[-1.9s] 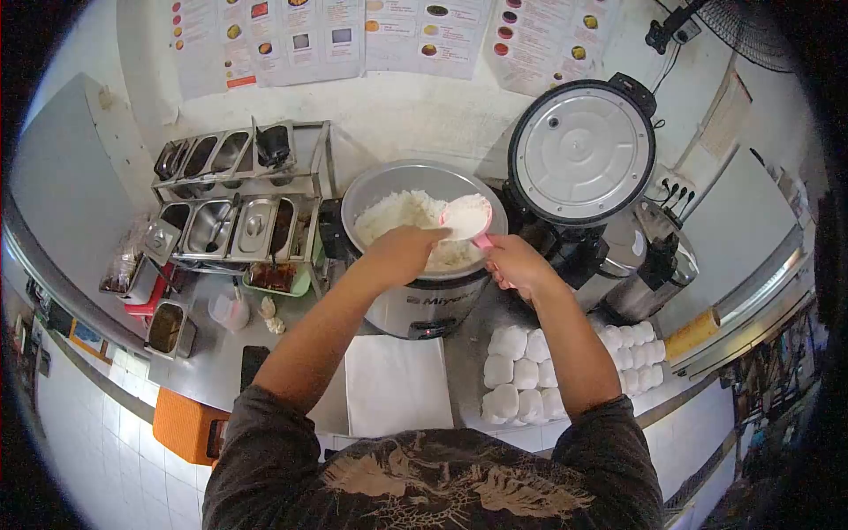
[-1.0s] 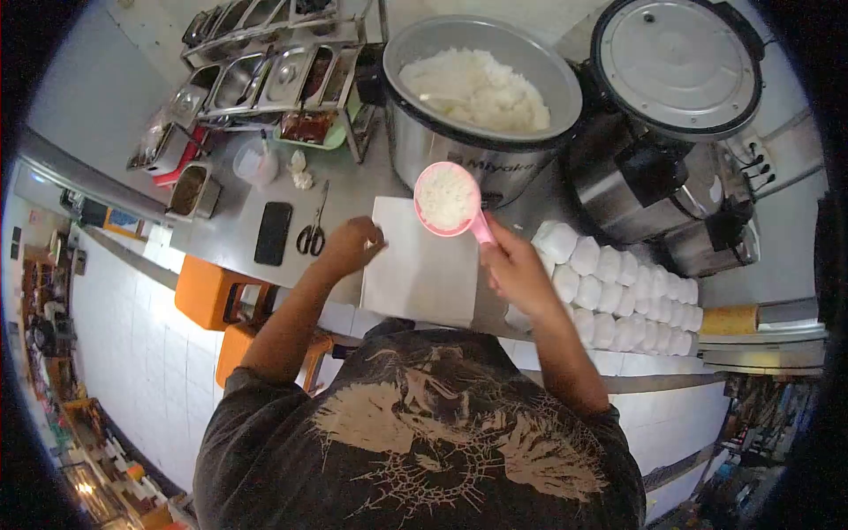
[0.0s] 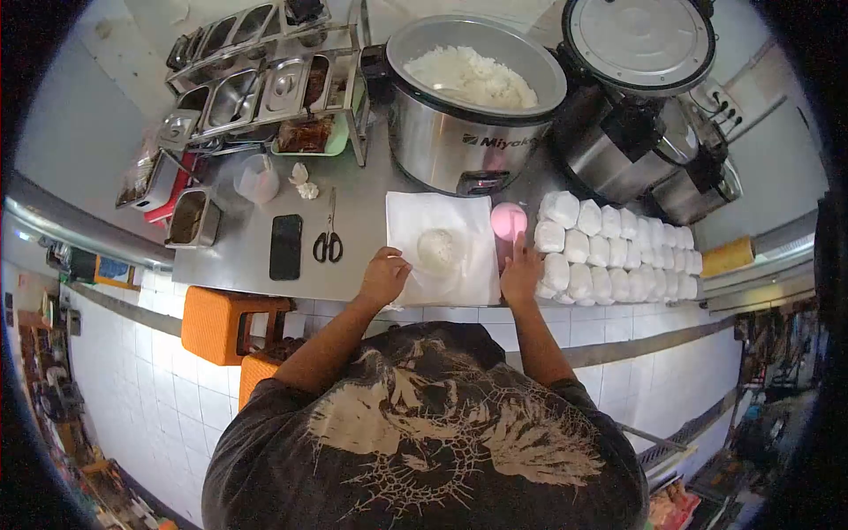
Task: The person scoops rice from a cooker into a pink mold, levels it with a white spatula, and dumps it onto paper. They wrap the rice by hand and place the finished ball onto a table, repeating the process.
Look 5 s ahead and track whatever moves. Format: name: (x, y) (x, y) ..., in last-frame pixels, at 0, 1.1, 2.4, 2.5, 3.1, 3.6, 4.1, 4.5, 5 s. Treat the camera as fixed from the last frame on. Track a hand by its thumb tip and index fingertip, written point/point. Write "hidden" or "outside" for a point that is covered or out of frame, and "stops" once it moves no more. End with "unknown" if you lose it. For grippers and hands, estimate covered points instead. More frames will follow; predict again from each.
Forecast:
white paper rice wrapper: (441, 249) (443, 264) (451, 263) (452, 266) (453, 258) (452, 261) (448, 258) (446, 257) (519, 277)
left hand: (411, 269)/(405, 267) (399, 263)/(395, 270) (409, 273)/(413, 257) (427, 275)/(430, 251) (421, 281)/(421, 258) (426, 267)/(422, 261) (418, 271)/(422, 259) (422, 255)/(426, 241) (479, 279)/(477, 263)
right hand: (506, 254)/(518, 235) (482, 256)/(487, 249) (452, 260)/(436, 247) (453, 274)/(438, 252) (460, 277)/(463, 263) (463, 265)/(458, 260) (462, 266)/(461, 261) (452, 253)/(454, 245) (507, 270)/(513, 261)

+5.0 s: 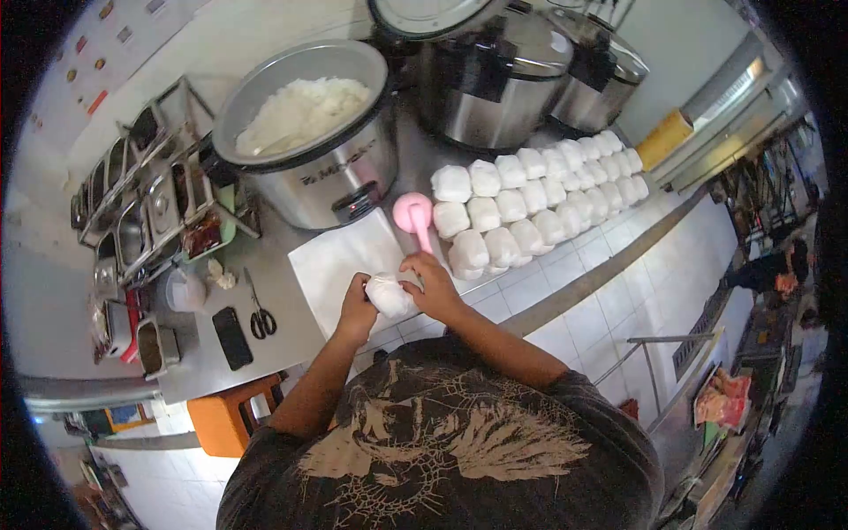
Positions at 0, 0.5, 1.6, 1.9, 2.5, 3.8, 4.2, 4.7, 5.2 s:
pink rice mold scoop: (415, 216) (415, 216) (415, 215) (411, 208) (282, 93) (326, 94) (336, 93) (325, 100) (330, 93)
white rice spatula: (276, 144) (276, 144) (276, 144) (276, 144) (206, 140) (309, 89) (310, 95) (285, 110) (323, 89)
white paper rice wrapper: (391, 295) (516, 253) hidden hidden hidden hidden hidden hidden hidden
left hand: (386, 298)/(377, 285) (511, 251)/(487, 230) (323, 270)/(319, 270) (268, 190)/(261, 182) (192, 177)/(191, 179) (287, 125)/(297, 107) (274, 113)/(289, 102) (265, 124)/(274, 111) (300, 124)/(311, 109)
right hand: (405, 280)/(405, 269) (533, 248)/(520, 226) (412, 253)/(412, 237) (423, 230)/(423, 226) (287, 82)/(291, 76) (337, 113)/(343, 127) (349, 101)/(361, 116) (343, 112)/(347, 128) (341, 110)/(346, 123)

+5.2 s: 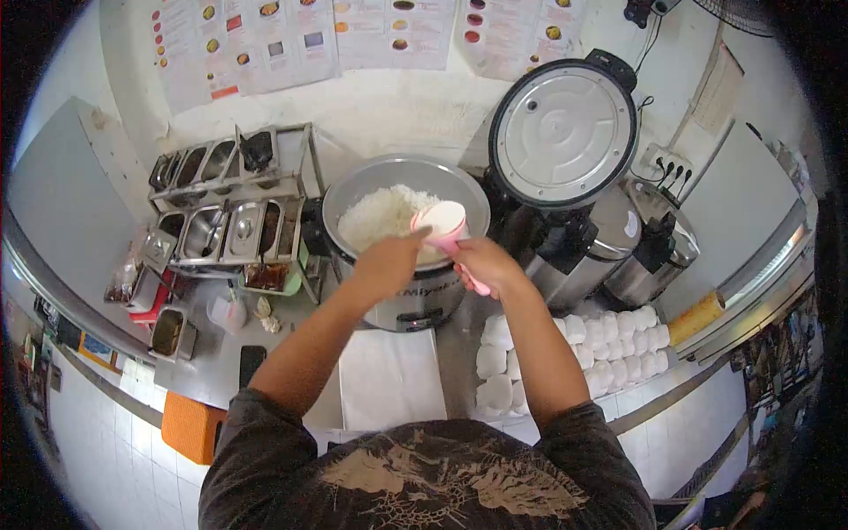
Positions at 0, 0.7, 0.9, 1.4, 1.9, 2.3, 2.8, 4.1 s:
pink rice mold scoop: (441, 227) (388, 372) (386, 389) (387, 382) (459, 348) stops
left hand: (412, 249)/(424, 237) (357, 415)/(360, 394) (357, 423)/(360, 403) (353, 413)/(357, 402) (354, 399)/(356, 393) (358, 414)/(358, 400) (349, 396)/(350, 397) (355, 383)/(357, 368)
right hand: (448, 250)/(448, 263) (421, 386)/(407, 363) (420, 398)/(399, 383) (420, 399)/(405, 377) (416, 401)/(423, 379) (416, 409)/(415, 403) (427, 386)/(434, 379) (423, 359)/(420, 349)

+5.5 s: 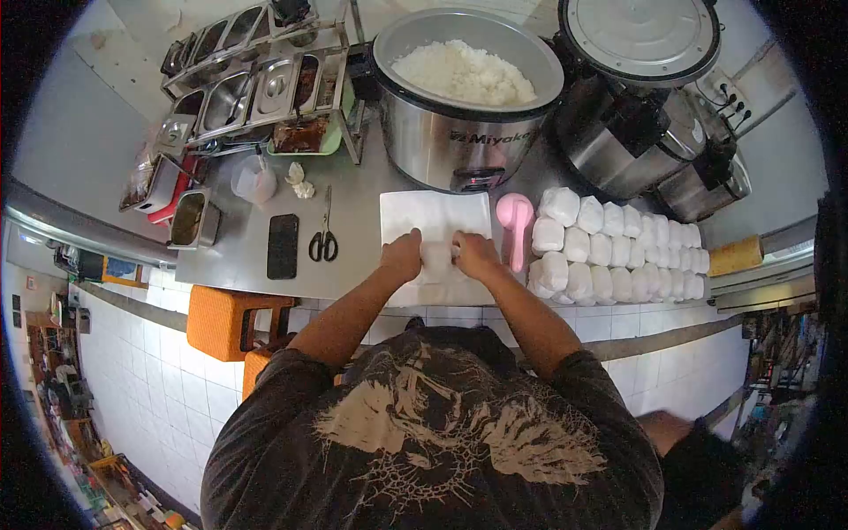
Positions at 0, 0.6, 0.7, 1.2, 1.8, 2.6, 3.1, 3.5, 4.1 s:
white paper rice wrapper: (436, 260) (436, 264) (435, 260) (433, 269) (502, 297) (592, 339) (614, 348) (636, 364) (695, 265)
left hand: (417, 258)/(415, 247) (411, 279)/(418, 266) (410, 276)/(418, 263) (423, 267)/(423, 258) (492, 289)/(494, 279) (582, 323)/(582, 322) (604, 353)/(605, 347) (637, 371)/(637, 359) (699, 272)/(694, 253)
right hand: (457, 253)/(457, 249) (463, 279)/(457, 266) (463, 276)/(458, 264) (450, 272)/(451, 262) (510, 306)/(516, 292) (595, 344)/(607, 328) (608, 357)/(628, 340) (628, 372)/(641, 360) (646, 385)/(639, 381)

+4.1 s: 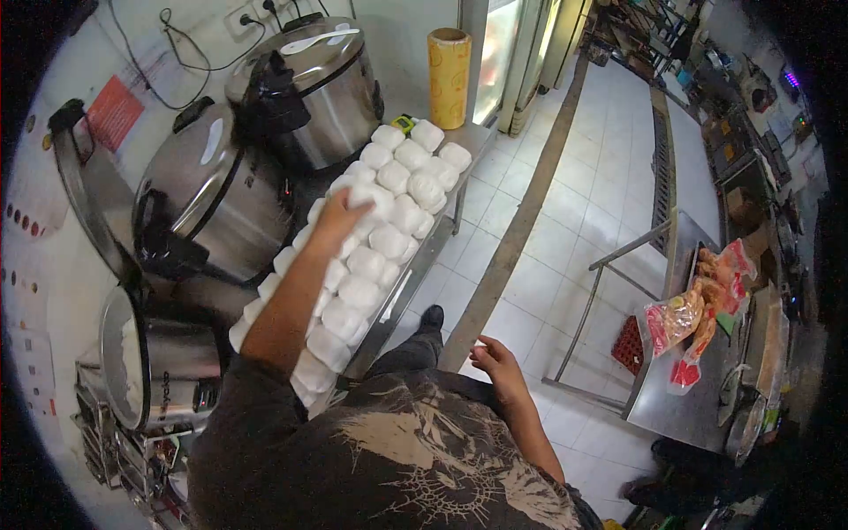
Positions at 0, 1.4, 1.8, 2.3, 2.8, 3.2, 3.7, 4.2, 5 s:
pink rice mold scoop: (251, 378) (251, 378) (251, 378) (251, 378) (251, 378) (251, 378) (251, 378) (251, 378) (210, 373)
left hand: (374, 205)/(360, 191) (425, 134)/(414, 119) (545, 217)/(545, 212) (593, 170)/(588, 173) (624, 201)/(623, 204) (572, 310)/(567, 309) (541, 434)/(543, 428) outside (142, 388)/(139, 388)
right hand: (477, 349)/(479, 338) (543, 379)/(541, 393) (583, 340)/(578, 347) (556, 356)/(554, 364) (539, 356)/(526, 361) (427, 403)/(421, 400) (399, 409)/(394, 402) (284, 451)/(264, 442) (218, 406)/(209, 375)

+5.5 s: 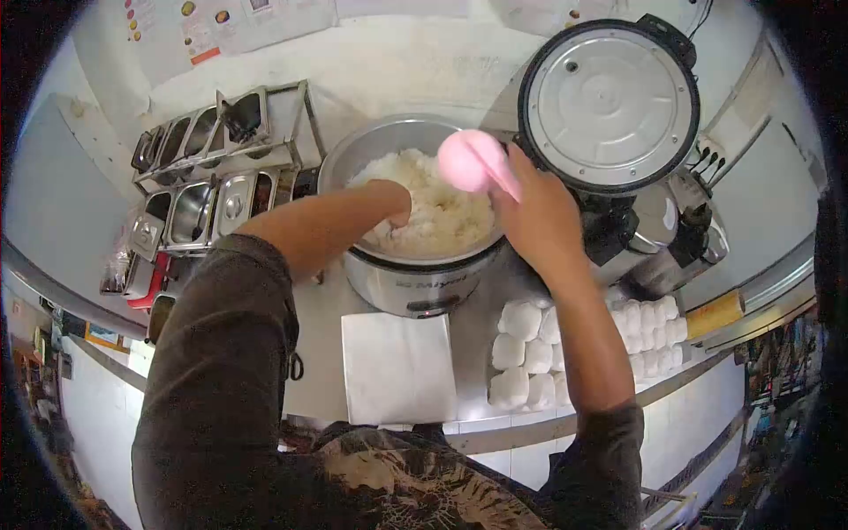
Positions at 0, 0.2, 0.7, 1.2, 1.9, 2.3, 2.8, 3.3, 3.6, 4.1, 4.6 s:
pink rice mold scoop: (474, 162) (451, 150) (408, 192) (389, 201) (411, 198) (390, 219) (408, 182) (446, 214) (461, 214) (446, 219) (459, 273)
white rice spatula: hidden hidden (295, 184) (317, 234) (336, 249) (326, 239) (321, 183) (426, 213) (446, 214) (439, 185) hidden
left hand: (388, 224)/(385, 222) (387, 204)/(388, 201) (285, 208)/(285, 198) (319, 263)/(321, 267) (342, 279)/(327, 249) (333, 271)/(333, 264) (303, 232)/(307, 207) (388, 230)/(406, 215) (403, 232)/(426, 217) (395, 194)/(416, 175) (355, 217)/(361, 191)
right hand: (507, 193)/(515, 154) (477, 155)/(483, 140) (427, 206)/(433, 200) (423, 209)/(429, 218) (438, 201)/(440, 198) (419, 223)/(433, 227) (437, 208)/(440, 223) (466, 261)/(458, 269) (474, 255)/(465, 264) (468, 261)/(457, 258) (475, 324)/(470, 304)

